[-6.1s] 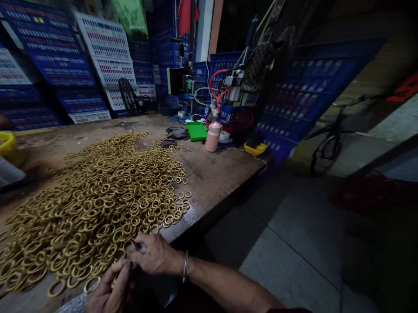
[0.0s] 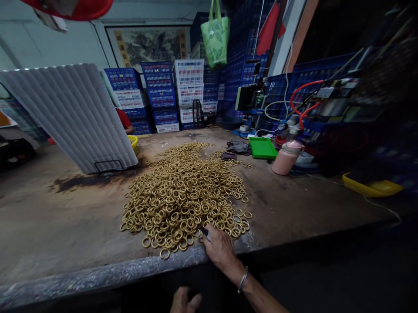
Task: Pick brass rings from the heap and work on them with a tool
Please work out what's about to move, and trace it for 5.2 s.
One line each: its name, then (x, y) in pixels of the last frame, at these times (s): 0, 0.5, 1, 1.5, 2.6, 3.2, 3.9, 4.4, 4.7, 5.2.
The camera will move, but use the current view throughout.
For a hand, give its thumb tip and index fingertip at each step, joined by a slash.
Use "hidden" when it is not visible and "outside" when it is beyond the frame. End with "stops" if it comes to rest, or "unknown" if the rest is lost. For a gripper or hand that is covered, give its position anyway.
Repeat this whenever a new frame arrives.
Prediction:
small dark metal blade tool: (206, 233) (213, 234) (210, 235) (211, 240) (199, 219) (199, 235) (204, 237) (206, 232) (200, 243) (201, 237)
brass ring: hidden (201, 241) (198, 242) (198, 243) (187, 256) hidden hidden hidden hidden hidden
left hand: (204, 292)/(200, 298) (198, 252)/(200, 238) (200, 244)/(202, 249) (197, 244)/(198, 248) (186, 244)/(190, 249) (189, 235)/(191, 237) (191, 238)/(193, 240) (192, 241)/(193, 247) (190, 240)/(191, 247) (188, 243)/(189, 251)
right hand: (207, 236)/(204, 233) (204, 237)/(204, 236) (200, 238)/(201, 242) (203, 239)/(202, 244) (198, 221)/(201, 220) (197, 237)/(195, 234) (194, 235)/(196, 241) (197, 233)/(198, 240) (198, 244)/(197, 249) (203, 242)/(199, 243)

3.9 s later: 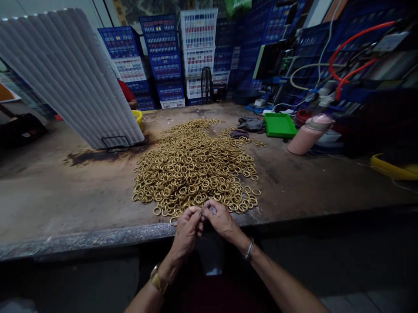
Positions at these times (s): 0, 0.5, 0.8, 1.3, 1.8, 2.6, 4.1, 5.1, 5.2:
small dark metal blade tool: (212, 210) (215, 205) (208, 215) (208, 209) (201, 198) (211, 203) (202, 217) (203, 194) (204, 195)
brass ring: (202, 211) (203, 213) (201, 213) (200, 216) (191, 219) hidden hidden hidden hidden
left hand: (200, 210)/(201, 212) (201, 212)/(201, 218) (199, 211)/(199, 217) (198, 215)/(198, 221) (189, 214)/(194, 213) (197, 210)/(198, 213) (195, 212)/(195, 221) (190, 213)/(193, 215) (191, 212)/(194, 214)
right hand: (203, 208)/(204, 213) (205, 205)/(206, 212) (206, 216)/(205, 219) (210, 214)/(207, 214) (200, 200)/(200, 197) (200, 205)/(202, 208) (206, 220)/(200, 218) (208, 198)/(206, 197) (208, 198)/(206, 198)

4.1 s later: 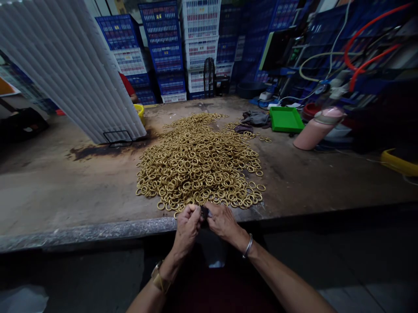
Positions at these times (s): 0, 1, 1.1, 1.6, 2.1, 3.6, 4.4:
small dark metal blade tool: (206, 211) (207, 189) (208, 190) (214, 191) (220, 196) (211, 207) (208, 195)
left hand: (200, 207)/(200, 215) (194, 208)/(197, 210) (195, 207)/(198, 209) (202, 203)/(202, 202) (201, 196)/(199, 195) (204, 201)/(204, 208) (195, 211)/(197, 214)
right hand: (210, 215)/(204, 213) (212, 193)/(210, 192) (212, 194)/(210, 193) (211, 191)/(210, 191) (210, 194)/(209, 196) (207, 208)/(206, 211) (207, 197)/(208, 195)

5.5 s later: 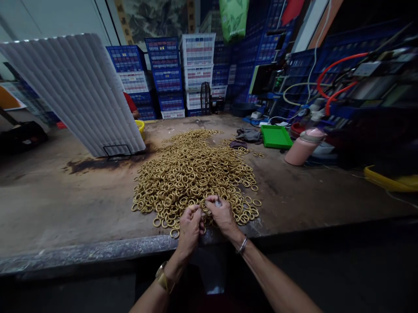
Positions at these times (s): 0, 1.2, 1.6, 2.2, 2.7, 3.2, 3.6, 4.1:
small dark metal blade tool: (217, 203) (217, 212) (208, 234) (218, 223) (221, 224) (213, 230) (215, 239) (216, 235)
brass ring: (204, 205) (204, 218) (201, 233) hidden hidden hidden hidden hidden
brass ring: hidden hidden hidden hidden (215, 226) (203, 245) (201, 244) (202, 240)
small bunch of brass rings: hidden hidden hidden (196, 272) (199, 265) (192, 253) stops
left hand: (202, 208)/(200, 208) (201, 217)/(203, 225) (202, 229)/(202, 237) (201, 248)/(204, 255) (204, 243)/(204, 245) (204, 247)/(204, 242) (203, 247)/(202, 246) (200, 243)/(201, 249)
right hand: (206, 202)/(205, 201) (206, 211)/(207, 221) (208, 237)/(204, 239) (217, 225)/(218, 221) (216, 225)/(216, 225) (203, 241)/(208, 242) (204, 237)/(208, 244) (206, 236)/(206, 244)

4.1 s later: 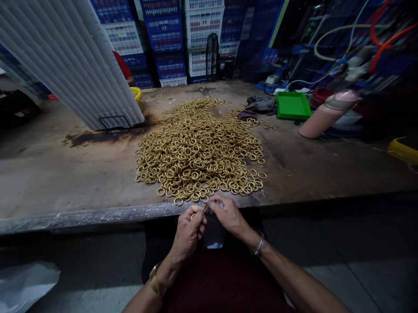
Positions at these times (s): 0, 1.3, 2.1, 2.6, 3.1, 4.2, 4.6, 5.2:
small dark metal blade tool: (219, 203) (212, 184) (223, 184) (218, 191) (212, 203) (208, 208) (207, 210) (216, 190)
brass ring: hidden hidden (208, 191) (204, 202) (204, 204) (202, 207) (202, 209) (205, 226)
small bunch of brass rings: (194, 217) (196, 230) (195, 204) (193, 208) (196, 222) (195, 215) (195, 216) hidden
left hand: (203, 210)/(204, 215) (199, 215)/(202, 216) (204, 198)/(205, 192) (202, 198)/(202, 204) (203, 204)/(202, 207) (202, 205)/(204, 212) (203, 206)/(206, 211) (206, 227)/(204, 237)
right hand: (209, 204)/(209, 211) (214, 187)/(213, 183) (212, 190)/(216, 193) (207, 196)/(212, 199) (204, 204)/(203, 202) (211, 211)/(207, 212) (212, 213)/(206, 211) (214, 193)/(212, 190)

